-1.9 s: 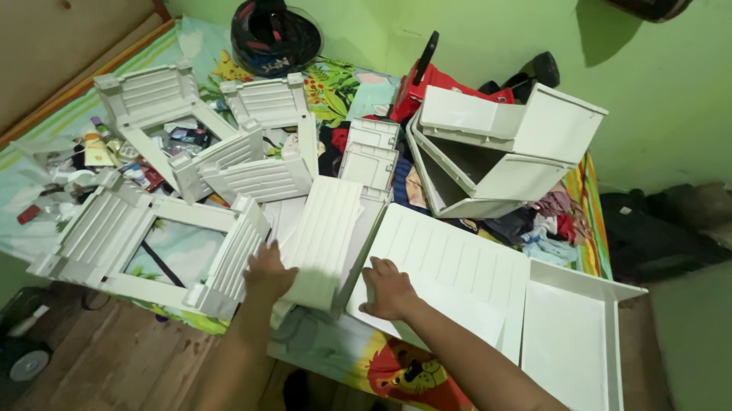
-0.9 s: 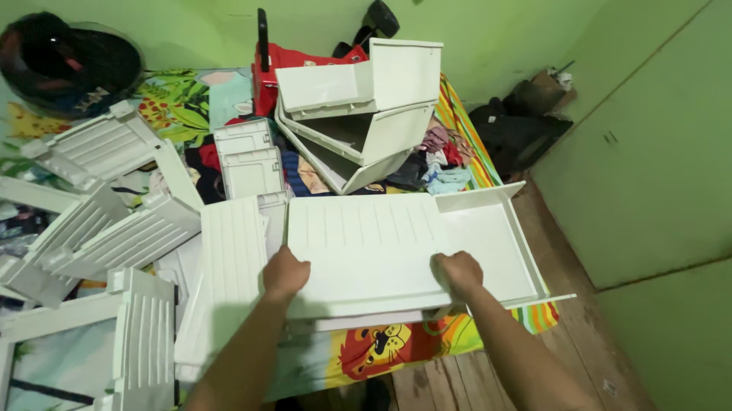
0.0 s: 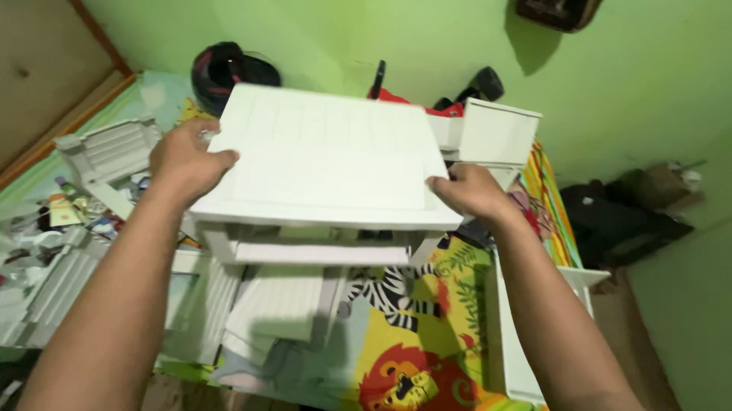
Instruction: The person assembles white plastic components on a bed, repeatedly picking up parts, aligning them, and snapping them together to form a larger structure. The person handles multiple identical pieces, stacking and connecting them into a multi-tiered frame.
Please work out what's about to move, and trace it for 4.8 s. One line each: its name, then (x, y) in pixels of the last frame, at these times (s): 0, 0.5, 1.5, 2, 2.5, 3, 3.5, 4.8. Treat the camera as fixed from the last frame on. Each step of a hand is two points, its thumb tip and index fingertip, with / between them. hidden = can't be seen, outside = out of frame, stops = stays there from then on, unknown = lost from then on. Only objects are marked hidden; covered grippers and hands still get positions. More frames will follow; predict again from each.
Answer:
white plastic cabinet section with grooved top: (326, 171) (309, 109) (286, 169) stops
white U-shaped plastic frame: (143, 299) (143, 299) (143, 299) (143, 299) (98, 311) (130, 306) (294, 298) (376, 326)
white plastic drawer: (538, 331) (538, 331) (538, 331) (538, 331) (538, 331) (538, 331) (538, 331) (553, 285)
left hand: (236, 158)/(215, 130) (241, 103)/(227, 73) (233, 174)/(217, 166) (196, 301)/(185, 265) (129, 307)/(127, 295) outside/(75, 394) (236, 396)/(246, 395) (349, 394)/(349, 391)
right hand: (431, 183)/(445, 188) (387, 154)/(402, 151) (323, 198)/(349, 183) (327, 222)/(348, 211) (374, 271)/(396, 261) (314, 270)/(315, 266) (396, 314)/(388, 299) (559, 338)/(553, 333)

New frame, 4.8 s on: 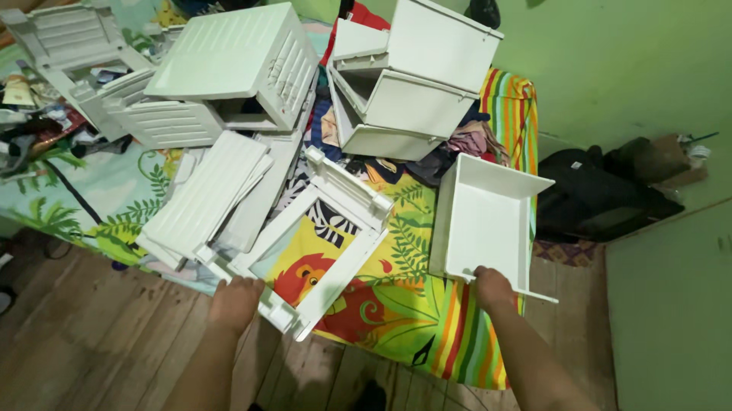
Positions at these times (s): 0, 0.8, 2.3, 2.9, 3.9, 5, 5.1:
white U-shaped plastic frame: (307, 245) (337, 242) (334, 236) (339, 245) stops
white plastic drawer: (486, 226) (484, 234) (534, 128) outside (329, 2) (323, 21) (323, 21)
left hand: (253, 293)/(255, 291) (336, 295)/(337, 295) (356, 315)/(352, 297) (329, 140)/(280, 84) (315, 115)/(297, 94) (232, 219)/(198, 191) (226, 226)/(192, 198)
right hand: (480, 278)/(477, 274) (472, 287)/(469, 277) (552, 194)/(554, 181) outside (351, 81)/(327, 60) (280, 176)/(268, 137) (271, 188)/(262, 148)

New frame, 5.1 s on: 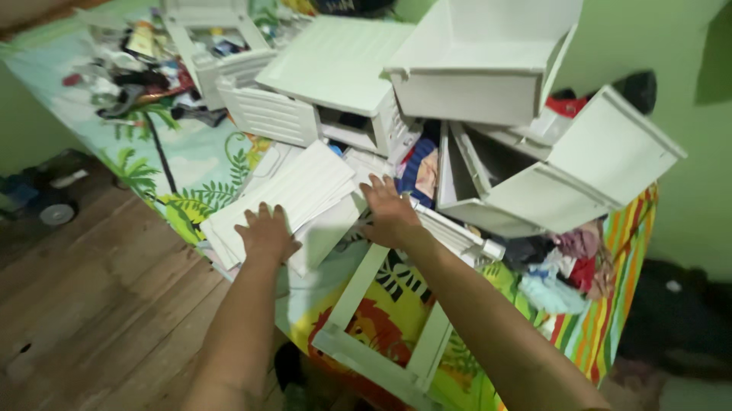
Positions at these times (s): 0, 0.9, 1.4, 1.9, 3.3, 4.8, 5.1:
white ribbed plastic panel: (284, 200) (278, 181) (366, 174) (519, 243) (483, 324) (467, 320) (468, 321)
left hand: (298, 247)/(275, 206) (266, 246)/(244, 178) (364, 272)/(300, 199) (453, 309)/(443, 293) outside/(428, 385) (427, 407)/(422, 375) outside/(436, 394)
right hand: (360, 231)/(364, 184) (339, 232)/(358, 191) (382, 207)/(390, 188) (506, 256)/(482, 242) (474, 318)/(472, 319) (468, 305)/(453, 316) (469, 305)/(453, 316)

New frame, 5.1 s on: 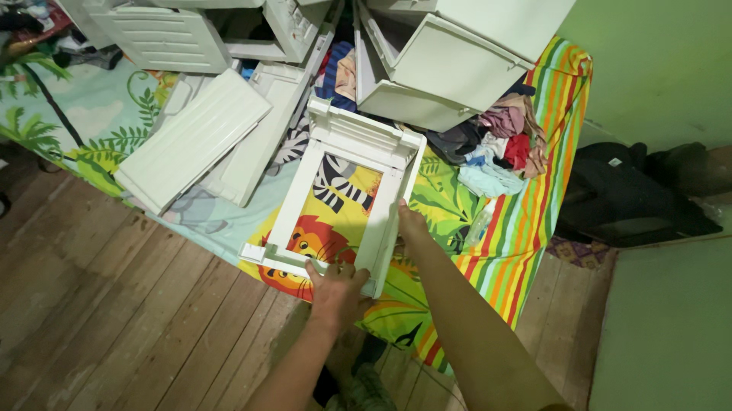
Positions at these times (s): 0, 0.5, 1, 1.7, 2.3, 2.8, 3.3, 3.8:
white U-shaped plastic frame: (336, 205) (332, 208) (336, 206) (336, 209) (306, 204) (310, 199) (329, 206) (356, 224)
white ribbed plastic panel: (400, 215) (401, 217) (399, 218) (396, 218) (364, 222) (366, 221) (375, 244) (402, 273)
left hand: (372, 304)/(365, 278) (366, 299)/(365, 276) (373, 306)/(365, 279) (384, 306)/(370, 275) (320, 293)/(297, 263) (318, 291)/(300, 263) (319, 309)/(302, 278) (330, 333)/(322, 297)
right hand: (402, 200)/(391, 216) (399, 226)/(379, 245) (390, 224)/(385, 239) (412, 164)/(419, 133) (404, 169)/(397, 149) (408, 158)/(393, 129) (429, 199)/(428, 190) (468, 237)/(465, 223)

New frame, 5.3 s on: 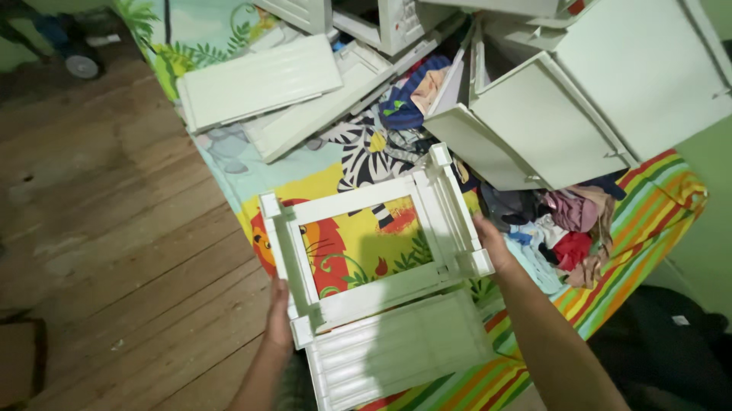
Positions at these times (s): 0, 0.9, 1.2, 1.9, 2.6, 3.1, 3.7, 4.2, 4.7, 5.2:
white U-shaped plastic frame: (368, 245) (363, 260) (359, 252) (389, 226) (347, 226) (334, 234) (313, 225) (327, 217) (363, 211) (348, 224)
left hand: (278, 283)/(283, 265) (241, 217)/(268, 212) (249, 236)/(278, 231) (220, 194)/(236, 192) (314, 165)/(244, 124) (304, 185)/(248, 142) (293, 179)/(232, 134) (311, 134)/(261, 99) (293, 227)/(240, 200) (299, 297)/(287, 286)
right hand: (478, 215)/(456, 219) (457, 190)/(436, 192) (448, 202)/(434, 201) (454, 162)/(472, 127) (326, 58)/(349, 30) (451, 99)/(467, 59) (348, 265)/(381, 182) (386, 289)/(394, 260) (407, 251)/(395, 254) (405, 258)/(421, 261)

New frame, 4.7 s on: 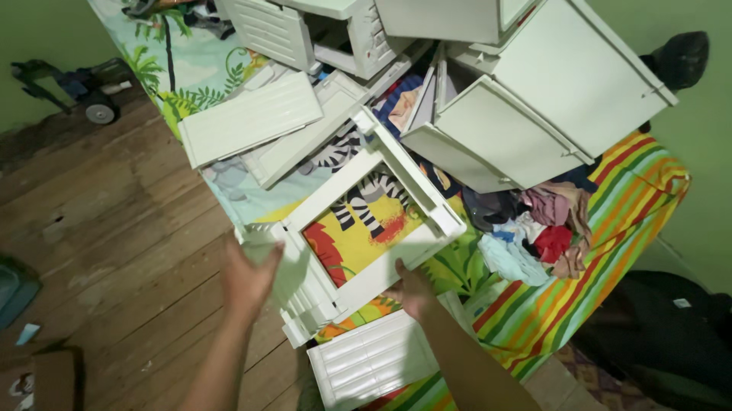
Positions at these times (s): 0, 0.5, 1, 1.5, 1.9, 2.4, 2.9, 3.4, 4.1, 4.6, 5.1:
white U-shaped plastic frame: (352, 226) (343, 240) (342, 238) (349, 237) (349, 235) (347, 235) (347, 235) (347, 235) (347, 235) (347, 235) (339, 238)
white ribbed plastic panel: (387, 354) (387, 354) (387, 354) (387, 354) (386, 364) (397, 348) (392, 304) (392, 293) (375, 286) (371, 285) (365, 287)
left hand: (281, 246)/(234, 227) (297, 311)/(286, 302) (295, 302)/(277, 294) (301, 299)/(286, 292) (296, 286)/(286, 279) (333, 358)/(335, 348) (342, 335)/(349, 332) (328, 326)/(336, 320) (332, 334)/(308, 298) (328, 330)/(305, 299) (322, 333)/(298, 304)
right hand: (397, 260)/(388, 264) (399, 267)/(415, 269) (373, 241)/(376, 239) (454, 283)/(462, 266) (452, 319)/(457, 311) (469, 286)/(471, 281) (463, 256)/(454, 255) (459, 251)/(453, 247) (441, 235)/(468, 215) (431, 246)/(440, 212) (436, 244)/(439, 223)

